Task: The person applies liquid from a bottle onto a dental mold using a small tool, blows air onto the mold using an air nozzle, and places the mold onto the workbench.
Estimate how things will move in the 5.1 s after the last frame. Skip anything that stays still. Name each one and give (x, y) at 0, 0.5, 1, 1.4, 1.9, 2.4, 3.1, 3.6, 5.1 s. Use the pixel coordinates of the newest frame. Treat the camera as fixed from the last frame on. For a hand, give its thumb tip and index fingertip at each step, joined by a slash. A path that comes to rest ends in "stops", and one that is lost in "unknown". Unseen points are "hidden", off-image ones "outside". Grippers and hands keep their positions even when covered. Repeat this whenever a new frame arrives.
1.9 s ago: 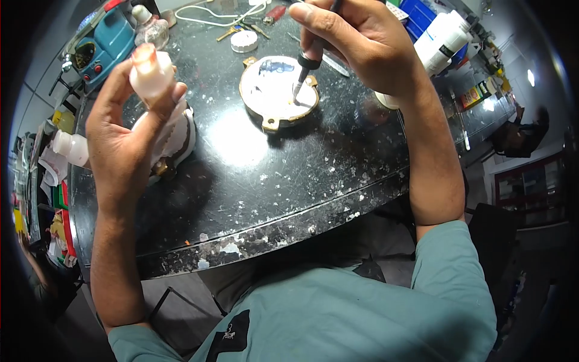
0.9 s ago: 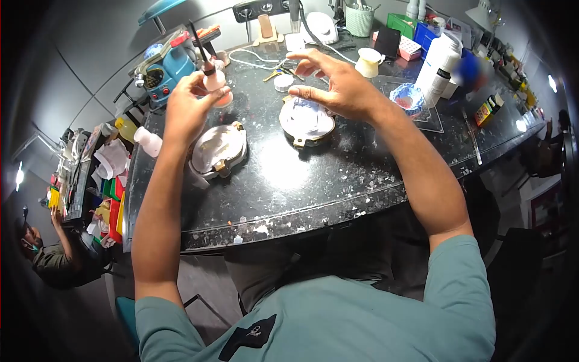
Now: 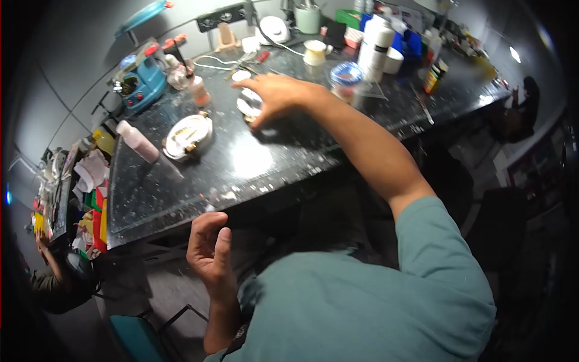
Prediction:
brass flask with pale blue dental mold: (252, 103) (291, 254) (283, 236) (282, 238) (250, 257) (252, 256) (254, 254) stops
metal air blow gun: hidden hidden (419, 154) (445, 183) (364, 219) (312, 254) (306, 265) (303, 260) (297, 262)
left hand: (225, 228)/(220, 212) (242, 227)/(289, 216) (243, 210)/(302, 212) (253, 215)/(296, 218) (217, 243)/(256, 231) (223, 241)/(258, 233) (228, 238)/(259, 235) stops
right hand: (255, 130)/(237, 86) (303, 280)/(281, 223) (414, 160)/(413, 156) (467, 174)/(458, 173) (371, 239)/(361, 219) (315, 272)/(310, 259) (303, 281)/(306, 269) (301, 275)/(304, 264) (296, 279)/(299, 265)

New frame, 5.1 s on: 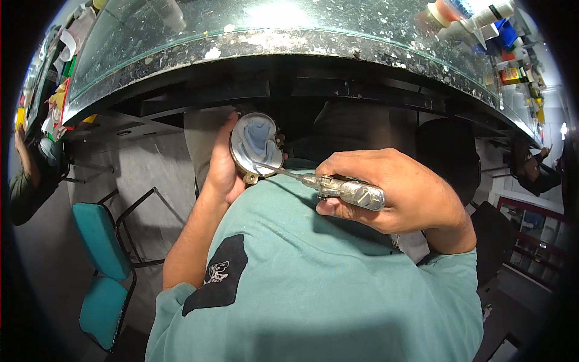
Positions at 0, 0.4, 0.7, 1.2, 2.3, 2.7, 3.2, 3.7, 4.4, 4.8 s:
metal air blow gun: (331, 186) (319, 178) (323, 185) (314, 177) (307, 179) (312, 187) (321, 192) (328, 183) (325, 182) (325, 187)
right hand: (323, 215)/(329, 191) (312, 210)/(318, 184) (314, 213)/(320, 186) (308, 205)/(320, 182) (314, 204)/(319, 179) (315, 209)/(325, 184) (318, 212)/(331, 192) (320, 202)/(332, 181) (318, 196)/(328, 175) (320, 203)/(333, 184)

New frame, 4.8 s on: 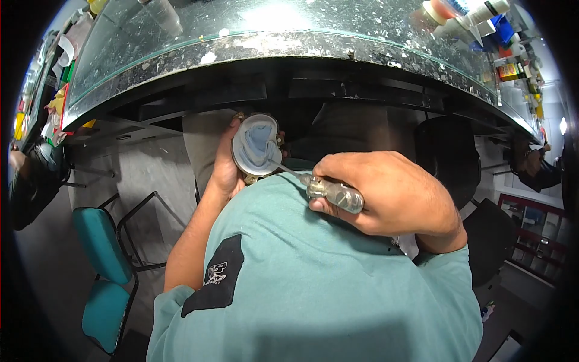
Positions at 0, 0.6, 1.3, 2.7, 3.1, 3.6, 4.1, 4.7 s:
brass flask with pale blue dental mold: (258, 146) (258, 146) (257, 146) (257, 145) (257, 146) (258, 145) (233, 154) (234, 170)
metal air blow gun: (322, 188) (318, 176) (310, 181) (328, 150) (322, 151) (320, 150) (368, 136) (369, 166)
left hand: (230, 116)/(272, 121) (228, 117)/(268, 120) (230, 117)/(270, 121) (228, 117)/(269, 121) (228, 117)/(268, 121) (230, 116)/(270, 121) (183, 126)/(253, 121) (178, 143)/(252, 134)
right hand: (317, 204)/(330, 185) (311, 200)/(317, 175) (305, 206)/(315, 179) (320, 168)/(331, 156) (319, 174)/(324, 155) (320, 171)/(322, 153) (359, 177)/(344, 136) (363, 209)/(350, 168)

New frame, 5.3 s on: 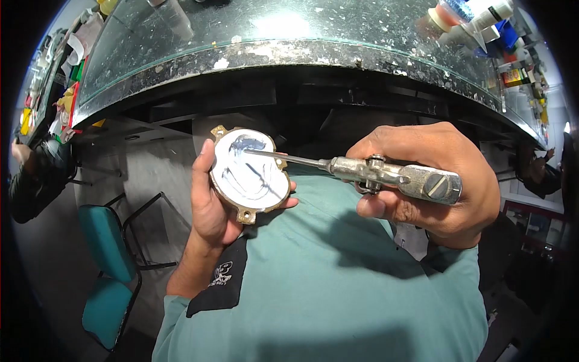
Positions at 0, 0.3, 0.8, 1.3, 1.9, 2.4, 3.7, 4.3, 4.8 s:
metal air blow gun: (375, 173) (367, 172) (367, 172) (362, 176) (362, 185) (375, 192) (355, 165) (350, 159) (341, 160)
left hand: (200, 142)/(269, 139) (202, 142)/(270, 139) (203, 144)/(271, 140) (202, 143)/(262, 136) (206, 143)/(261, 135) (196, 141)/(254, 130) (205, 143)/(257, 134) (192, 139)/(256, 135) (183, 142)/(250, 129)
right hand: (365, 218)/(355, 176) (357, 221)/(349, 175) (354, 218)/(350, 178) (355, 219)/(351, 176) (358, 222)/(352, 182) (376, 225)/(357, 184) (352, 199)/(349, 167) (343, 191)/(341, 161) (338, 193)/(333, 161)

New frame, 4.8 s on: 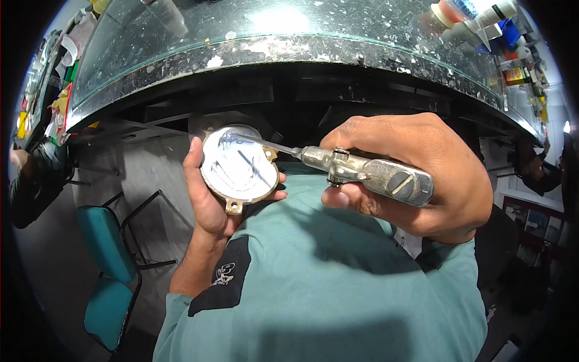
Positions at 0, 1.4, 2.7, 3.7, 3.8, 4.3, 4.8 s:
brass flask with pale blue dental mold: (238, 165) (241, 158) (242, 158) (227, 155) (228, 154) (224, 153) (223, 152)
metal air blow gun: (342, 166) (338, 205) (331, 213) (344, 210) stops
left hand: (177, 144)/(246, 129) (191, 127)/(255, 114) (193, 130)/(257, 122) (176, 145)/(232, 116) (177, 146)/(231, 116) (171, 149)/(227, 117) (171, 149)/(226, 118)
right hand: (339, 200)/(334, 166) (347, 237)/(326, 198) (345, 242)/(317, 201) (352, 234)/(338, 198) (351, 237)/(335, 201) stops

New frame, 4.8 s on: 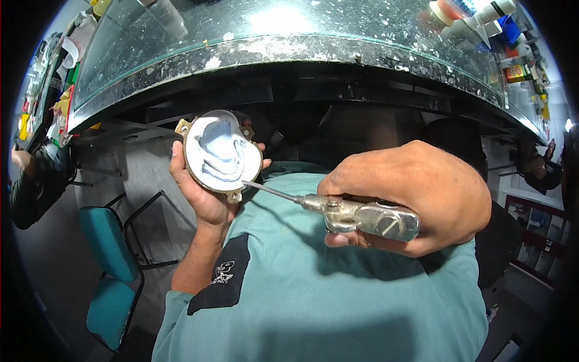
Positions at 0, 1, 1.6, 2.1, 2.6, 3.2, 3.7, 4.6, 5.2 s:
brass flask with pale blue dental mold: (222, 152) (224, 154) (224, 154) (223, 153) (216, 155) (287, 20) outside outside outside
metal air blow gun: (341, 213) (331, 178) (334, 179) (359, 178) (426, 180) (507, 187) (496, 164) (489, 158) hidden
left hand: (171, 149)/(225, 119) (173, 150)/(223, 121) (173, 150)/(223, 122) (172, 148)/(223, 120) (164, 150)/(211, 113) outside outside outside (342, 13)/outside
right hand: (348, 237)/(329, 202) (331, 215)/(325, 181) (332, 209)/(326, 176) (354, 219)/(346, 180) (425, 211)/(415, 189) (516, 171)/(503, 162) (512, 157)/(508, 144) (505, 154)/(503, 148) (479, 113)/(479, 111)

